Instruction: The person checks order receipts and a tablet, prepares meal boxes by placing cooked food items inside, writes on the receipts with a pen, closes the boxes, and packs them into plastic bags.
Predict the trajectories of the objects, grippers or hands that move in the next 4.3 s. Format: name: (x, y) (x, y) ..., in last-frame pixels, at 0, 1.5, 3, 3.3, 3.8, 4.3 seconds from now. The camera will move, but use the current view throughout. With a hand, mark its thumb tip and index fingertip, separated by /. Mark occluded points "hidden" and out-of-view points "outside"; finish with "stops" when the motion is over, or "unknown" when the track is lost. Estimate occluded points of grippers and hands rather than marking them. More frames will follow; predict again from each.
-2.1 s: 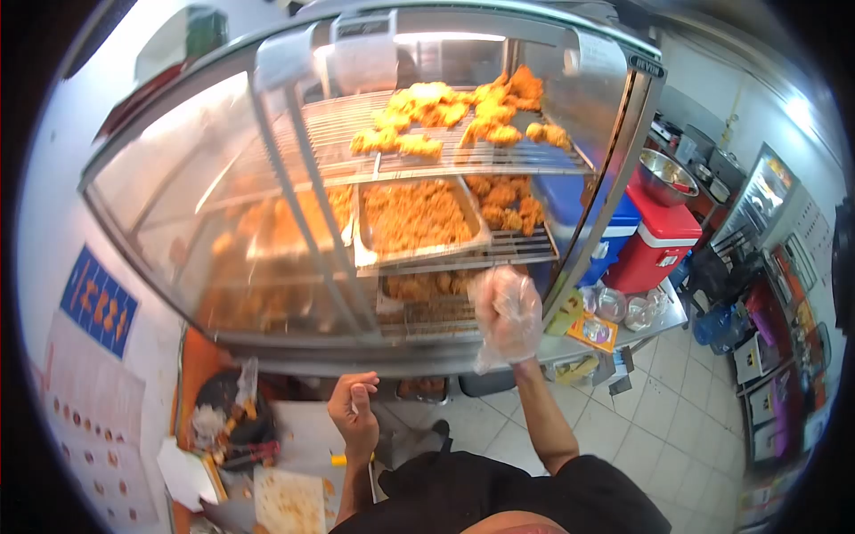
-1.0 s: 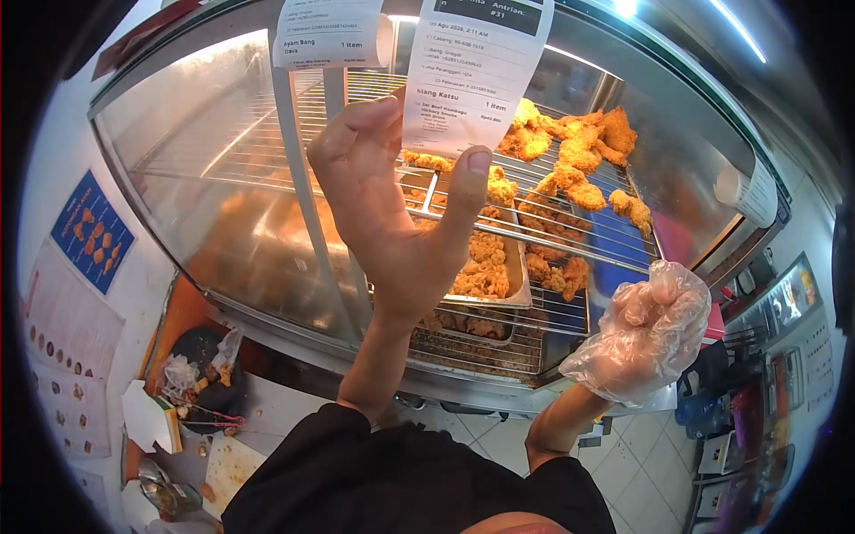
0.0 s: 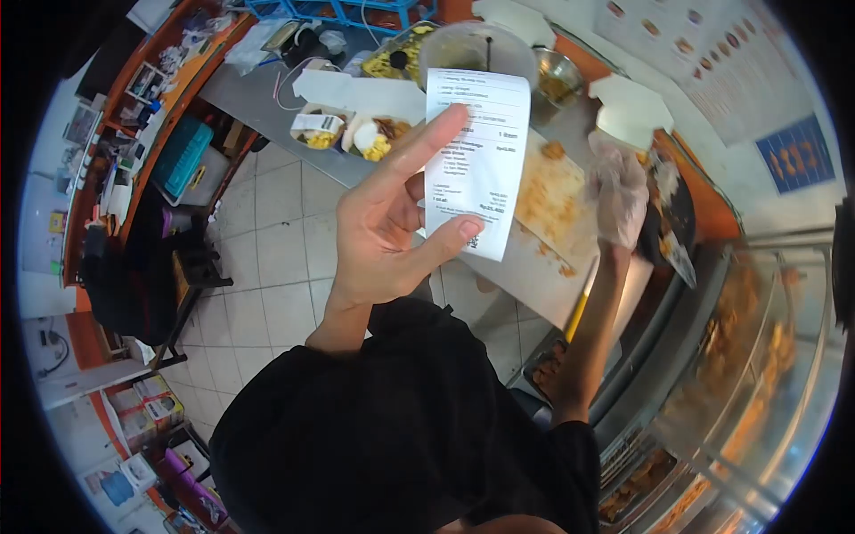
short white order receipt: (474, 160) outside outside outside (339, 2) outside
black long-handled spoon: (489, 56) (460, 8) (487, 69) (455, 153) (468, 61) hidden
left hand: (477, 225)/(455, 117) (378, 4)/outside (359, 3)/outside (368, 12)/outside (331, 25)/outside (267, 1)/outside
right hand: (612, 150)/(592, 153) (468, 52)/(466, 57) (530, 134)/(523, 139) (461, 190)/(460, 190) (525, 137)/(519, 143) outside

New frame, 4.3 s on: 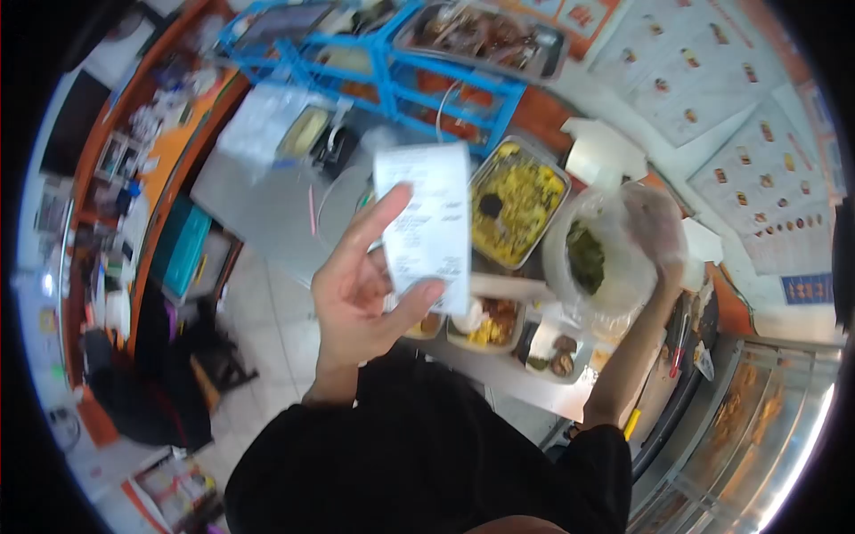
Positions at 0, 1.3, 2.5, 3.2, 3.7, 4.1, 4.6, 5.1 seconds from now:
short white order receipt: (425, 227) (568, 278) outside (612, 404) stops
paper meal box with meat: (554, 352) (573, 355) hidden (557, 339) hidden hidden hidden hidden
left hand: (436, 284)/(397, 192) (516, 284)/(537, 216) (648, 523)/(662, 510) (584, 399)/(588, 383) (614, 375)/(617, 355) unknown
right hand: (631, 197)/(633, 185) (581, 349)/(576, 362) outside (549, 344)/(561, 336) outside unknown

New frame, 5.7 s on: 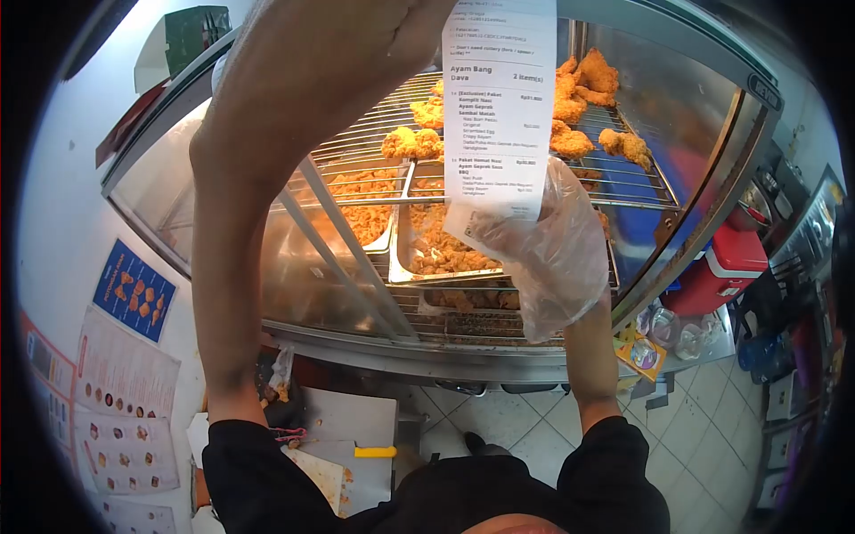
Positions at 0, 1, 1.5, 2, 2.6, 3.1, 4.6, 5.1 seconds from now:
long white order receipt: (497, 113) (504, 117) (519, 82) stops
red and white paper meal box: hidden hidden hidden (99, 271) (352, 500) (351, 469) outside hidden
left hand: outside outside (136, 98)/(120, 50) unknown
right hand: (472, 228)/(484, 161) (459, 279)/(447, 264) (499, 327)/(501, 370) (425, 356)/(421, 380) (394, 493)/(388, 484) (390, 447)/(393, 444) (337, 503)/(331, 494) (381, 412)/(380, 419)

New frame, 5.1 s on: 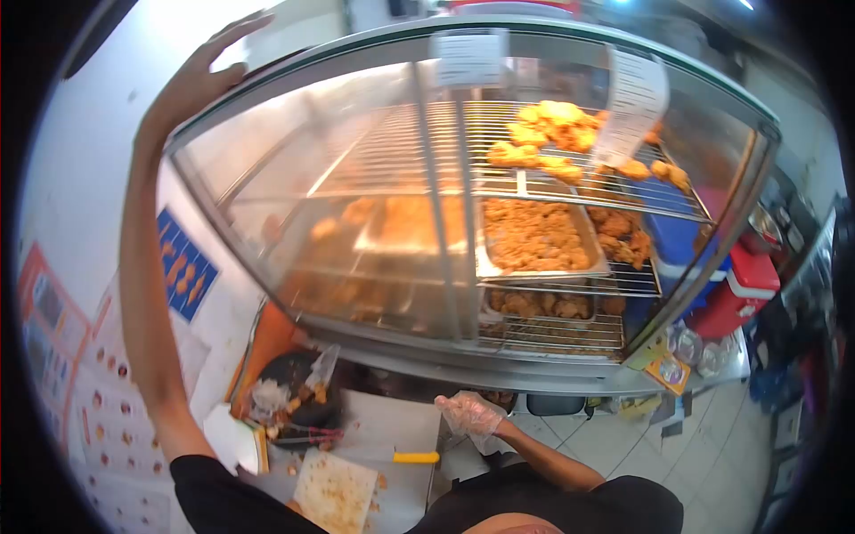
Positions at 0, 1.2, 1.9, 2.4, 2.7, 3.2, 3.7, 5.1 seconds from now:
long white order receipt: (632, 104) (632, 104) (632, 104) (632, 104) (632, 104) (632, 104) (632, 104) (521, 204)
red and white paper meal box: hidden (251, 24) (317, 458) (353, 510) outside outside stops
sliding glass door: (341, 207) (341, 207) (341, 207) (341, 207) (341, 207) (341, 207) (341, 207) (421, 219)
left hand: (234, 66)/(265, 22) (183, 47)/(194, 31) (301, 435)/(292, 438) outside outside outside (233, 503)/(244, 489) (282, 226)/(261, 234)
right hand: (446, 407)/(444, 414) (221, 86)/(222, 71) (339, 424)/(332, 404) (369, 487)/(368, 484) (357, 524)/(355, 521) outside (375, 457)/(378, 462) (507, 218)/(508, 218)

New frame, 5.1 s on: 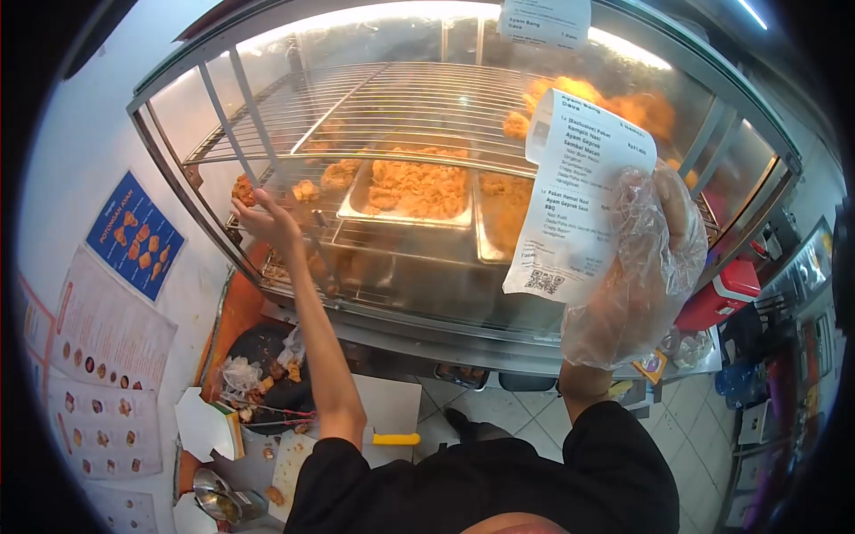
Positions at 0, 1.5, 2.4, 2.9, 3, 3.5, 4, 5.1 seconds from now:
long white order receipt: (577, 194) (733, 299) (684, 176) (701, 178) (700, 179) (647, 450) outside (237, 481)
sliding glass door: (414, 187) hidden hidden hidden hidden (498, 209) stops
blue cooler lid: hidden (669, 213) (693, 176) (711, 170) (712, 176) hidden hidden hidden
wrapped white rice portion: hidden hidden (648, 213) (665, 232) (669, 237) (545, 416) outside hidden
left hand: (256, 191)/(231, 200) (729, 317)/(735, 302) (695, 214)/(686, 182) (708, 210)/(713, 176) (708, 210)/(715, 178) (703, 448)/(704, 440) outside (259, 493)/(223, 482)
right hand: (574, 212)/(567, 210) (698, 204)/(699, 210) (644, 201)/(648, 200) (659, 204)/(662, 201) (685, 206)/(686, 203) (620, 407)/(607, 401) outside (281, 179)/(294, 164)

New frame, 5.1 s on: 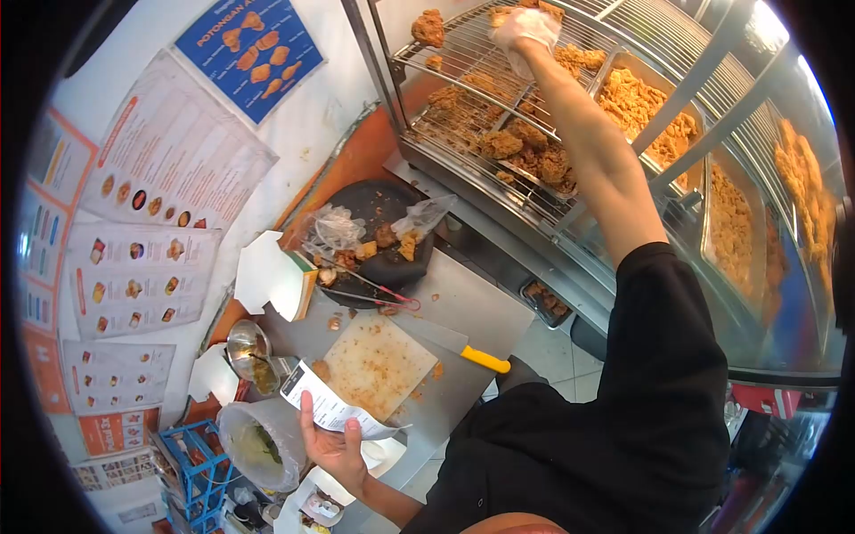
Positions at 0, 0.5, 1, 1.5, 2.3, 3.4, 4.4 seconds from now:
long white order receipt: (334, 407) (292, 460) (277, 508) (284, 512) (279, 487) (297, 517) (312, 495)
fried chicken pieces: (521, 17) (530, 20) (384, 261) (384, 354) stops
black stone pestle: hidden hidden hidden hidden (350, 282) (350, 384) (330, 389)
left hand: (353, 421)/(303, 393) (314, 470)/(276, 460) (290, 511)/(264, 504) (297, 516)/(270, 509) (296, 493)/(260, 481) (305, 519)/(275, 513) (315, 494)/(288, 492)
right hand: (498, 34)/(516, 25) (554, 55)/(555, 55) (362, 295)/(361, 281) (378, 365)/(393, 339) (360, 304)/(345, 263) (341, 389)/(342, 366) (328, 405)/(330, 379)

